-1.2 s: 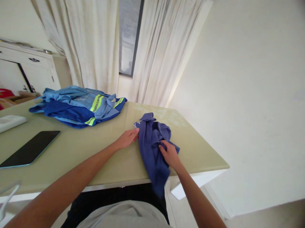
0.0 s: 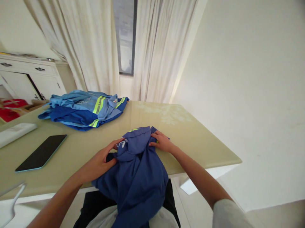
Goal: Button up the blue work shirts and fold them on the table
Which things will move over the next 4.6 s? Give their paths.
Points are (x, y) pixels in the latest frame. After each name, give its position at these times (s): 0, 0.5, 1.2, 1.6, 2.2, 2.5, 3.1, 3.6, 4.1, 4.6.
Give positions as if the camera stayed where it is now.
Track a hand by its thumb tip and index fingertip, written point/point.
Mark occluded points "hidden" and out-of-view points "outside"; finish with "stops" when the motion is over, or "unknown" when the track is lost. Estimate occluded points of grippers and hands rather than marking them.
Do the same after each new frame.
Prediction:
dark blue short-sleeved work shirt: (137, 168) (135, 135) (146, 145) (148, 145) (155, 149) (158, 150) (153, 155) (151, 146) (148, 137) (149, 138)
left hand: (119, 156)/(124, 140) (106, 138)/(102, 140) (129, 141)/(132, 133) (141, 148)/(141, 138) (125, 187)/(137, 173) (142, 176)/(153, 162) (135, 175)/(136, 168) (143, 127)/(140, 120) (142, 118)/(141, 115) (131, 114)/(131, 112)
right hand: (149, 144)/(148, 135) (171, 112)/(169, 108) (178, 128)/(177, 125) (165, 151)/(163, 140) (174, 156)/(174, 145) (174, 156)/(175, 146) (172, 146)/(173, 143) (154, 124)/(155, 125) (153, 116)/(153, 116) (153, 114)/(152, 114)

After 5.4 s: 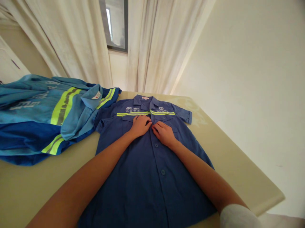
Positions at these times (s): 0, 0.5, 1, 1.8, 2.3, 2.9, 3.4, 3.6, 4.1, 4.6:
dark blue short-sleeved work shirt: (152, 149) (153, 149) (151, 155) (155, 174) (155, 178) (153, 181) (155, 184) (155, 186) (155, 187) (154, 179)
left hand: (152, 122)/(152, 124) (152, 120)/(155, 122) (151, 135)/(154, 133) (158, 153)/(153, 160) (164, 163)/(161, 164) (173, 182)/(162, 185) (182, 196)/(169, 188) (184, 207)/(169, 194) (179, 206)/(180, 191) (169, 179)/(173, 171)
right hand: (152, 128)/(152, 128) (154, 125)/(155, 127) (153, 141)/(153, 139) (157, 163)/(157, 163) (168, 161)/(171, 161) (169, 208)/(170, 210) (169, 206)/(173, 207) (169, 206)/(176, 206) (171, 206)/(179, 207) (178, 199)/(183, 209)

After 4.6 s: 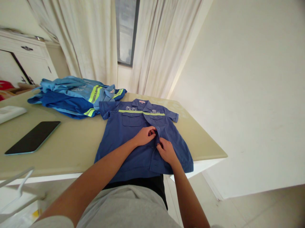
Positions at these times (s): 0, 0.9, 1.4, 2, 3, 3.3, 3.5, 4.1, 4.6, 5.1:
left hand: (154, 135)/(157, 132) (146, 139)/(146, 131) (143, 127)/(144, 126) stops
right hand: (158, 144)/(160, 147) (143, 125)/(146, 126) (144, 128)/(145, 126) (145, 129)/(145, 126) (147, 128)/(147, 123) (149, 126)/(148, 122) (149, 126)/(149, 124) (147, 126)/(146, 126) stops

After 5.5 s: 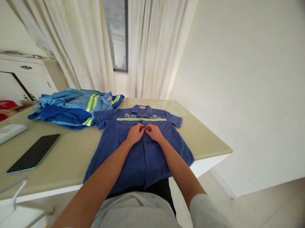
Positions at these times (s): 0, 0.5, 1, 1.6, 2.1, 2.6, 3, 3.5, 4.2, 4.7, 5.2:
dark blue short-sleeved work shirt: (142, 142) (142, 142) (143, 142) (142, 141) (144, 137) stops
left hand: (143, 129)/(144, 127) (143, 131)/(144, 129) (144, 129)/(144, 129) (144, 129)/(144, 130) (142, 125)/(141, 120) (139, 127)/(141, 126) (146, 133)/(147, 133) stops
right hand: (146, 131)/(144, 130) (146, 129)/(144, 130) (146, 128)/(144, 129) (148, 127)/(145, 125) (146, 121)/(146, 118) (149, 131)/(149, 131) (148, 132)/(148, 131) (148, 131)/(148, 134) (147, 133)/(147, 134) (149, 134)/(148, 134) (147, 133)/(147, 133)

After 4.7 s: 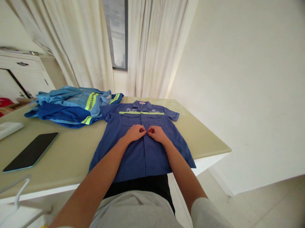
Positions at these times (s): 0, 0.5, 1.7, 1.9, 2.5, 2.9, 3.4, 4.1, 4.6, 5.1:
left hand: (145, 132)/(145, 133) (144, 133)/(144, 132) (145, 132)/(145, 131) (146, 131)/(145, 131) (147, 131)/(145, 130) (146, 132)/(145, 131) (147, 127)/(143, 130) (148, 130)/(144, 132) (146, 131)/(145, 129) (143, 127)/(142, 123)
right hand: (149, 133)/(147, 133) (147, 132)/(146, 132) (146, 129)/(146, 130) (147, 129)/(146, 130) (147, 129)/(147, 129) (147, 129)/(147, 129) (148, 127)/(148, 127) (148, 127)/(147, 128) (147, 128)/(147, 129) (149, 126)/(148, 125)

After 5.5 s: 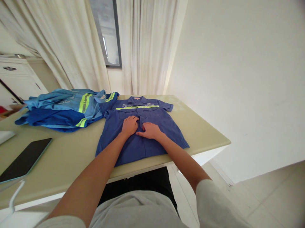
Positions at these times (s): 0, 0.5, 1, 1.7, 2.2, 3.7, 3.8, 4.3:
dark blue short-sleeved work shirt: (141, 124) (141, 124) (140, 125) (140, 126) (140, 125) (140, 125) (141, 125) (146, 136)
left hand: (136, 122)/(139, 119) (144, 129)/(145, 128) (146, 136)/(146, 135) (147, 135)/(147, 135) (144, 135)/(147, 133) (147, 132)/(147, 132) (147, 133)/(148, 128) (136, 124)/(137, 121)
right hand: (139, 130)/(143, 129) (151, 130)/(148, 127) (149, 129)/(148, 128) (149, 130)/(147, 129) (149, 130)/(147, 128) (151, 128)/(150, 125) (150, 130)/(149, 125) (158, 136)/(160, 132)

